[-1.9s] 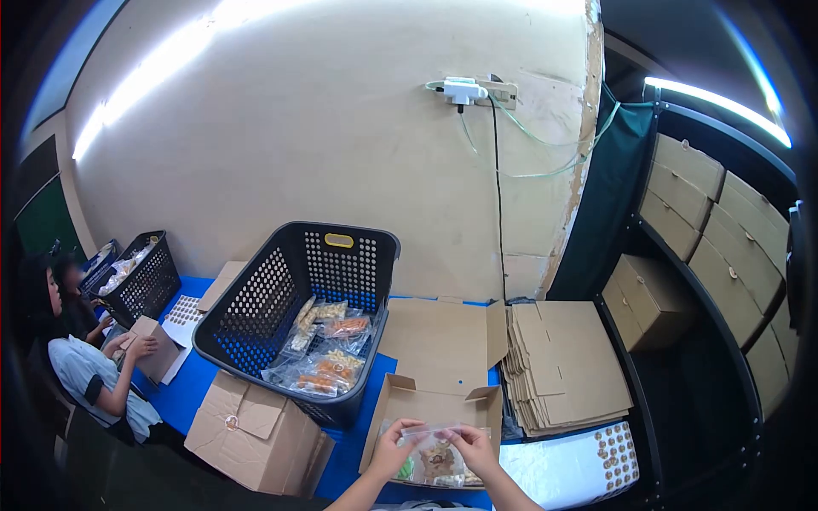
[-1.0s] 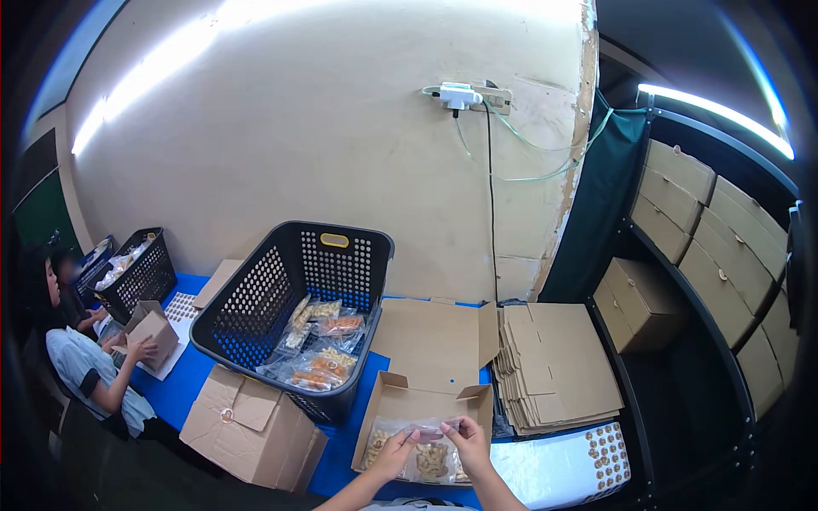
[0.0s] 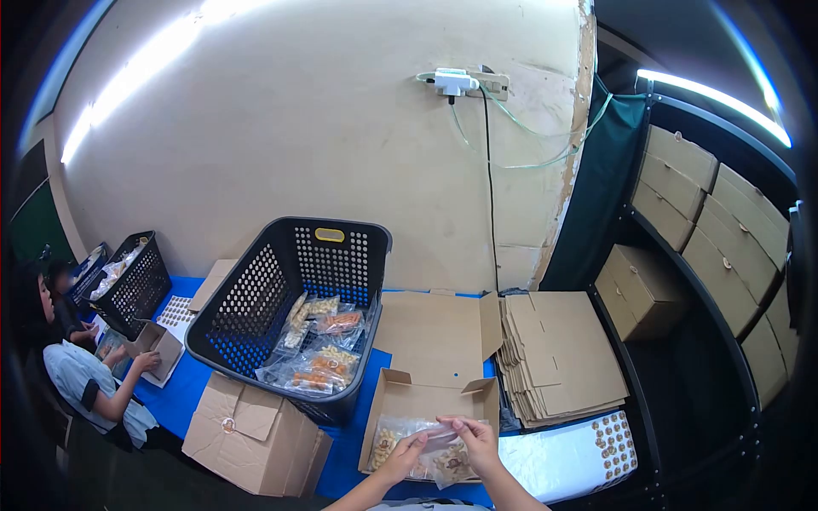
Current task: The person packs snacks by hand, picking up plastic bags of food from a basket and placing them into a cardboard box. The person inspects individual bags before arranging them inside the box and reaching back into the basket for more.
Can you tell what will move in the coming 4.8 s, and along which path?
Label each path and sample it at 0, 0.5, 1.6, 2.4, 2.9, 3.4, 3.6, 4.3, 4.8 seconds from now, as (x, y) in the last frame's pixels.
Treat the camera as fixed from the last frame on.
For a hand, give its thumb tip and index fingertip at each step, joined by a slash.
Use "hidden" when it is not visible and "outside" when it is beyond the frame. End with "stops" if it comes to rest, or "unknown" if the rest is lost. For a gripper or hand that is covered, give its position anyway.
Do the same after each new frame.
clear bag of pale curled snacks: (446, 460) (433, 439) (429, 445) (437, 448) (427, 429) (448, 430) (435, 424) (441, 449) (437, 434)
left hand: (428, 436)/(439, 434) (424, 438)/(432, 431) (425, 432)/(433, 428) (429, 430)/(431, 423) (430, 438)/(421, 413) (409, 424)/(414, 410) (436, 430)/(427, 406) (435, 447)/(431, 425) (426, 436)/(432, 426)
right hand: (455, 422)/(443, 425) (440, 439)/(439, 423) (438, 423)/(444, 406) (450, 422)/(454, 409) (434, 435)/(433, 417) (466, 402)/(465, 404) (441, 419)/(443, 402) (450, 426)/(445, 418) (451, 430)/(441, 421)

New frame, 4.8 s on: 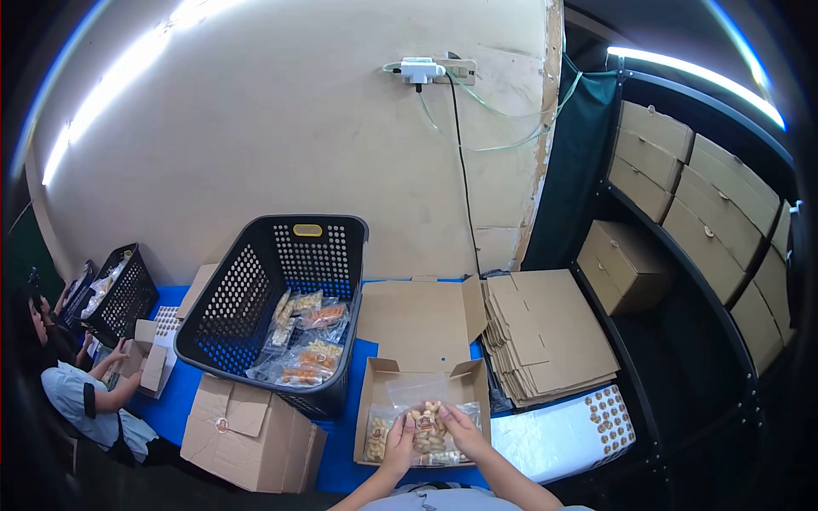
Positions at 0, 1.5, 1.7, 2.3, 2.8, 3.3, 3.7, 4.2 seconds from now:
clear bag of pale curled snacks: (426, 418) (413, 408) (400, 419) (427, 433) (427, 424) (437, 446) (417, 399) (400, 384)
left hand: (414, 420)/(420, 410) (399, 420)/(390, 396) (414, 424)/(398, 398) (423, 431)/(421, 409) (421, 424)/(424, 415) (422, 423)/(424, 421) (394, 410)/(382, 397) (367, 426)/(363, 416)
right hand: (439, 413)/(429, 405) (431, 393)/(422, 389) (416, 413)/(412, 390) (450, 405)/(443, 401) (439, 418)/(437, 406) (441, 420)/(442, 420) (455, 400)/(453, 402) (421, 389)/(428, 383)

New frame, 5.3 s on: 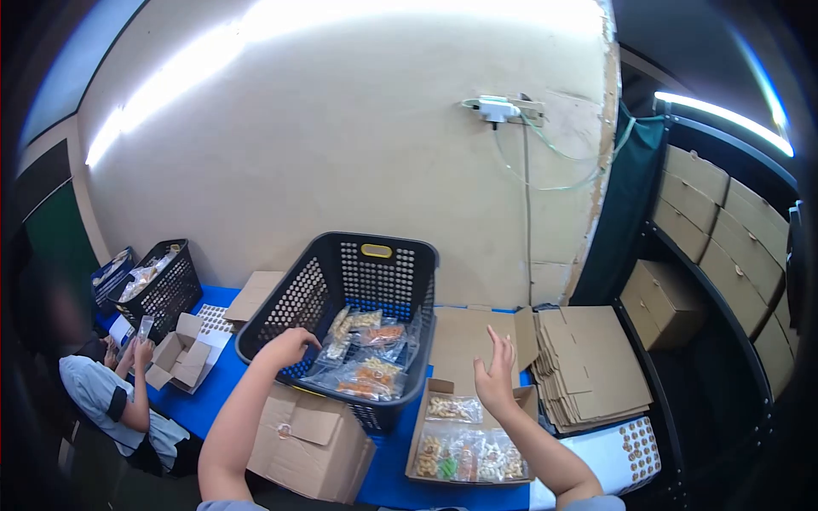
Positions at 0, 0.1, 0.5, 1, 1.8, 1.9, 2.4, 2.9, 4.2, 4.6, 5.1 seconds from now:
clear bag of orange snack sticks: (381, 335) (381, 335) (381, 335) (374, 334) (370, 306) (365, 277) (385, 280) (442, 405) (474, 442) (497, 440) (507, 431)
left hand: (308, 348)/(318, 348) (303, 350)/(315, 351) (305, 371)/(309, 368) (303, 368)/(305, 366) (303, 371)/(304, 369) (301, 370)/(302, 367) (305, 329)/(307, 328) (460, 420)/(458, 406) (473, 436)/(471, 428) (502, 467)/(486, 432) (468, 431)/(472, 422)
right hand: (480, 360)/(494, 330) (447, 344)/(458, 311) (343, 299)/(333, 282) (371, 337)/(376, 332) (365, 302)/(380, 297) (360, 282)/(373, 276) (406, 299)/(399, 288) (477, 430)/(474, 411) (495, 437)/(490, 422) (523, 417)/(519, 418) (529, 415)/(518, 413)

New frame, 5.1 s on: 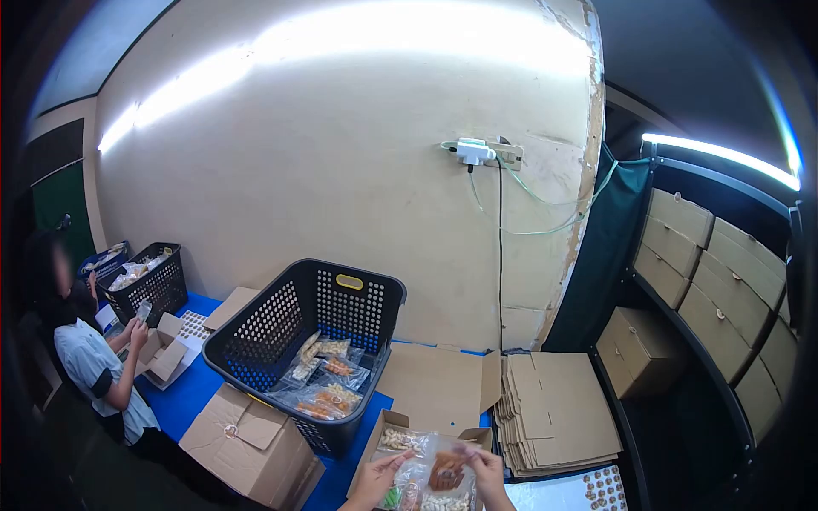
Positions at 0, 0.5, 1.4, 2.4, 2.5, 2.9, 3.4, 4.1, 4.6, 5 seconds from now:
clear bag of orange snack sticks: (449, 468) (431, 481) (432, 488) (435, 480) (428, 477) (431, 465) (425, 488) (413, 496) (393, 488) (359, 507)
left hand: (401, 460)/(408, 453) (426, 474)/(423, 468) (437, 475)/(438, 469) (431, 477)/(426, 461) (419, 472)/(419, 464) (431, 477)/(422, 454) (418, 472)/(426, 470) (403, 474)/(415, 474) (394, 497)/(390, 467) (349, 499)/(356, 492)
right hand: (466, 454)/(456, 451) (441, 464)/(445, 457) (441, 468)/(444, 455) (451, 464)/(444, 465) (446, 469)/(438, 470) (440, 466)/(434, 453) (434, 474)/(430, 467) (418, 476)/(417, 464) (397, 486)/(394, 471) (374, 494)/(369, 491)

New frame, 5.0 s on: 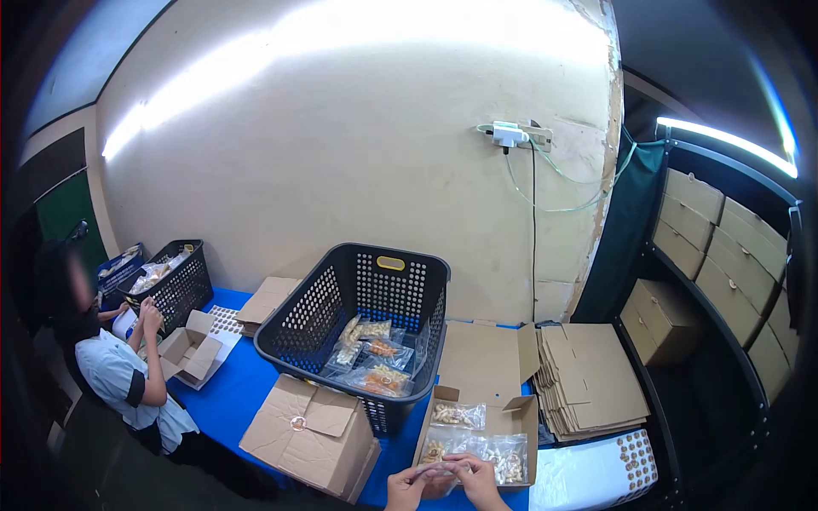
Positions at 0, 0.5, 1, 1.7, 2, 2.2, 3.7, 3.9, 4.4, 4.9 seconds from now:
clear bag of orange snack sticks: (440, 479) (420, 497) (408, 505) (495, 480) (537, 463) (544, 457) (514, 461) (492, 447) (483, 440) (499, 425)
left hand: (433, 472)/(439, 464) (437, 505)/(429, 478) (407, 506)/(406, 489) (483, 481)/(475, 467) (501, 458)/(492, 444) (540, 464)/(524, 444) (480, 450)/(478, 436) (484, 452)/(476, 438) (487, 457)/(474, 431) (476, 429)/(476, 424)
right hand: (452, 464)/(445, 463) (440, 490)/(432, 477) (437, 476)/(423, 473) (501, 467)/(489, 469) (546, 453)/(531, 447) (537, 463)/(526, 446) (505, 433)/(501, 427) (499, 425)/(495, 419) (494, 421)/(487, 421) (518, 414)/(514, 416)

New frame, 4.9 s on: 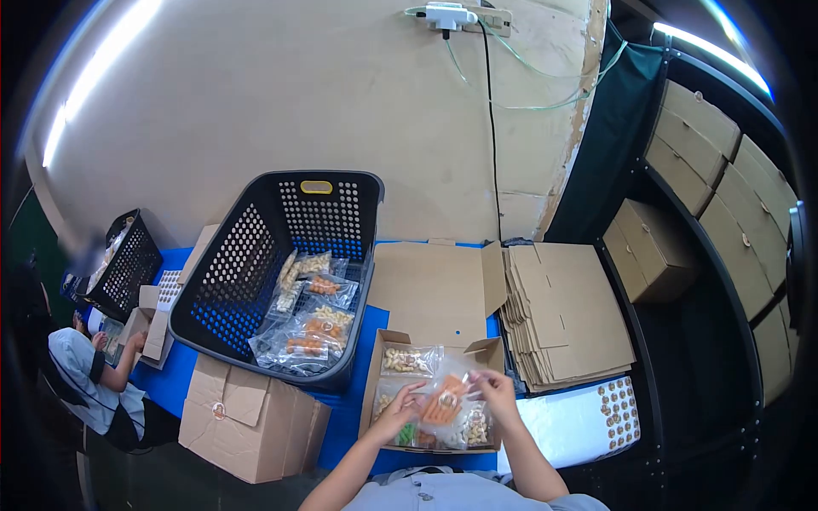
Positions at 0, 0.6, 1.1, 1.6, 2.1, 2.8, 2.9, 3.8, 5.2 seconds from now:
clear bag of orange snack sticks: (445, 400) (454, 367) (450, 361) (456, 369) stops
clear bag of pale yellow snacks: (285, 300) (285, 300) (285, 300) (285, 300) (285, 300) (291, 297) (289, 297) (313, 200) (401, 417)
left hand: (420, 399)/(423, 387) (410, 369)/(403, 350) (428, 376)/(417, 360) (405, 343)/(398, 350) (257, 180)/(252, 186) (305, 304)/(293, 310) (308, 308)/(296, 308) (288, 179)/(297, 157) (395, 423)/(399, 409)
right hand: (474, 377)/(469, 377) (488, 371)/(498, 354) (451, 381)/(451, 363) (416, 313)/(408, 286) (322, 284)/(314, 277) (311, 274)/(307, 263) (311, 275)/(306, 264) (325, 264)/(328, 256) (410, 419)/(407, 408)

